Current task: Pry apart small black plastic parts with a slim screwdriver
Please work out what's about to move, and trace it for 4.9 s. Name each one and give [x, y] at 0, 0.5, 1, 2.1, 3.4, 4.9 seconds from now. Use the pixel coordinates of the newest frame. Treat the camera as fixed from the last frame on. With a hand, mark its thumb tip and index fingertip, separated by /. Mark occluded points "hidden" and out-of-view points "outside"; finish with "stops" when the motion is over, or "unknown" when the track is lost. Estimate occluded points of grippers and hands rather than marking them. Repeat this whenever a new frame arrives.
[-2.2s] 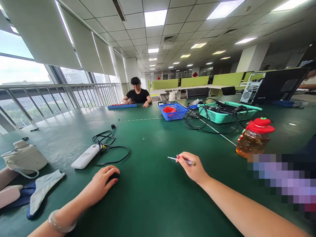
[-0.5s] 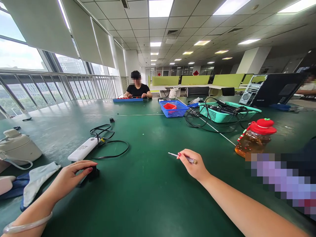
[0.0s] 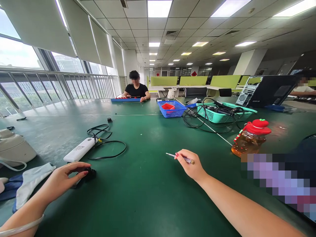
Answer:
left hand: [89, 172]/[90, 167] [89, 172]/[89, 167] [90, 176]/[92, 167] [97, 177]/[101, 171] [95, 174]/[98, 168] [96, 170]/[97, 165]

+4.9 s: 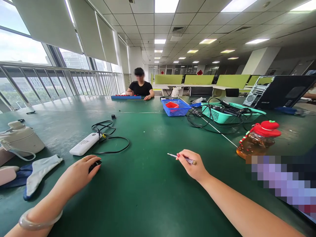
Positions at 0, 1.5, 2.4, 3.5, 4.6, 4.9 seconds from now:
slim silver screwdriver: [182, 158] [182, 158] [181, 155] [175, 146] [174, 144] [174, 147]
small black plastic housing: [94, 167] [88, 167] [94, 164] [97, 166] [121, 168] [163, 162]
left hand: [100, 164]/[100, 159] [95, 166]/[95, 159] [97, 166]/[100, 161] [102, 168]/[104, 163] [121, 172]/[126, 166] [164, 165]/[166, 162]
right hand: [178, 154]/[177, 162] [177, 154]/[177, 162] [176, 153]/[176, 158] [175, 148]/[172, 148] [176, 151]/[170, 148] [176, 153]/[169, 150]

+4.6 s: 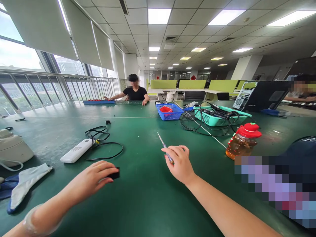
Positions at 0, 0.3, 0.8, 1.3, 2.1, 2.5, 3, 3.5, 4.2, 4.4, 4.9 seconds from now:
slim silver screwdriver: [165, 148] [166, 151] [165, 147] [165, 147] [164, 173] [161, 178] [163, 177] [164, 172] [171, 157] [173, 156] [169, 163]
small black plastic housing: [113, 174] [155, 167] [155, 164] [153, 163] [152, 163] [152, 163] [153, 163] [152, 162] [153, 163] stops
left hand: [113, 178]/[118, 171] [156, 169]/[159, 167] [156, 166]/[160, 162] [155, 167]/[158, 156] [154, 166]/[156, 158] [154, 166]/[156, 158] [154, 167]/[156, 158] [155, 167]/[156, 157] [156, 168]/[158, 157] stops
right hand: [167, 155]/[161, 152] [167, 157]/[161, 154] [167, 156]/[161, 150] [167, 155]/[162, 149] [162, 172]/[161, 174] [158, 178]/[159, 179] [161, 176]/[160, 179] [162, 173]/[161, 174] [172, 154]/[168, 159] [175, 149]/[173, 158] [171, 156]/[169, 165]

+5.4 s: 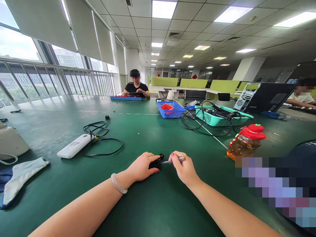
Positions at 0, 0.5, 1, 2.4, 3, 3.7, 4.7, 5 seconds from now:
slim silver screwdriver: [173, 161] [173, 161] [170, 174] [178, 156] [177, 154] [178, 158] [175, 160] [174, 160]
small black plastic housing: [155, 164] [155, 164] [155, 164] [155, 165] [155, 165] [155, 166] [78, 177] [72, 172]
small black insert with metal contacts: [161, 157] [164, 157] [164, 157] [164, 157] [164, 157] hidden hidden [78, 169]
left hand: [158, 171]/[161, 156] [158, 171]/[161, 159] [159, 171]/[161, 158] [154, 158]/[158, 149] [159, 167]/[162, 159] [161, 172]/[162, 160] [83, 177]/[86, 172] [78, 172]/[81, 164]
right hand: [172, 153]/[171, 164] [173, 153]/[171, 164] [167, 169]/[167, 176] [178, 150]/[173, 157] [178, 148]/[176, 157] [179, 150]/[176, 162] [176, 152]/[173, 163] [175, 152]/[172, 162]

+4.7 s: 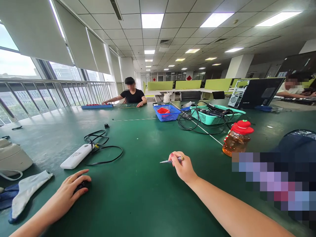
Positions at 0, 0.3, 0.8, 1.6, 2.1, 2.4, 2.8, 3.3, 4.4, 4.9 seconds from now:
slim silver screwdriver: [172, 161] [171, 161] [171, 161] [172, 162] [171, 163] [171, 162] [169, 163] [174, 150] [166, 159] [165, 160]
small black plastic housing: [82, 186] [76, 182] [78, 182] [81, 181] [80, 182] [76, 185] [72, 186] hidden [80, 178] [79, 179]
left hand: [87, 186]/[90, 181] [82, 181]/[85, 173] [77, 179]/[80, 174] [77, 180]/[84, 175] [78, 181]/[86, 174] [80, 184]/[86, 175] [75, 186]/[78, 174] unknown
right hand: [172, 153]/[170, 164] [172, 154]/[170, 163] [171, 154]/[170, 164] [171, 155]/[169, 165] [170, 156]/[169, 166] [170, 156]/[169, 167] [168, 157]/[168, 167] [172, 155]/[169, 151] [166, 162]/[162, 162] [164, 163]/[161, 163]

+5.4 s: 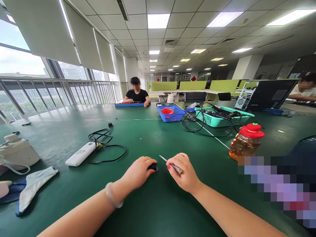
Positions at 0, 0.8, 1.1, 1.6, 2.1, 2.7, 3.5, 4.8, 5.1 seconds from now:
slim silver screwdriver: [171, 165] [168, 176] [168, 177] [169, 178] [172, 168] [178, 157] [176, 166] [175, 167] [180, 158]
small black plastic housing: [153, 167] [159, 162] [159, 162] [159, 162] [159, 162] [158, 163] [159, 163] [161, 164] [160, 165]
left hand: [154, 170]/[158, 165] [159, 166]/[163, 157] [159, 166]/[163, 157] [159, 166]/[161, 158] [159, 167]/[161, 155] [160, 167]/[161, 157] [161, 168]/[163, 159] [163, 168]/[166, 160] [156, 158]/[161, 153]
right hand: [170, 164]/[169, 169] [164, 174]/[166, 179] [163, 175]/[165, 179] [163, 176]/[165, 180] [169, 166]/[169, 171] [173, 154]/[176, 160] [169, 161]/[173, 169] [167, 162]/[171, 170] [176, 154]/[176, 160]

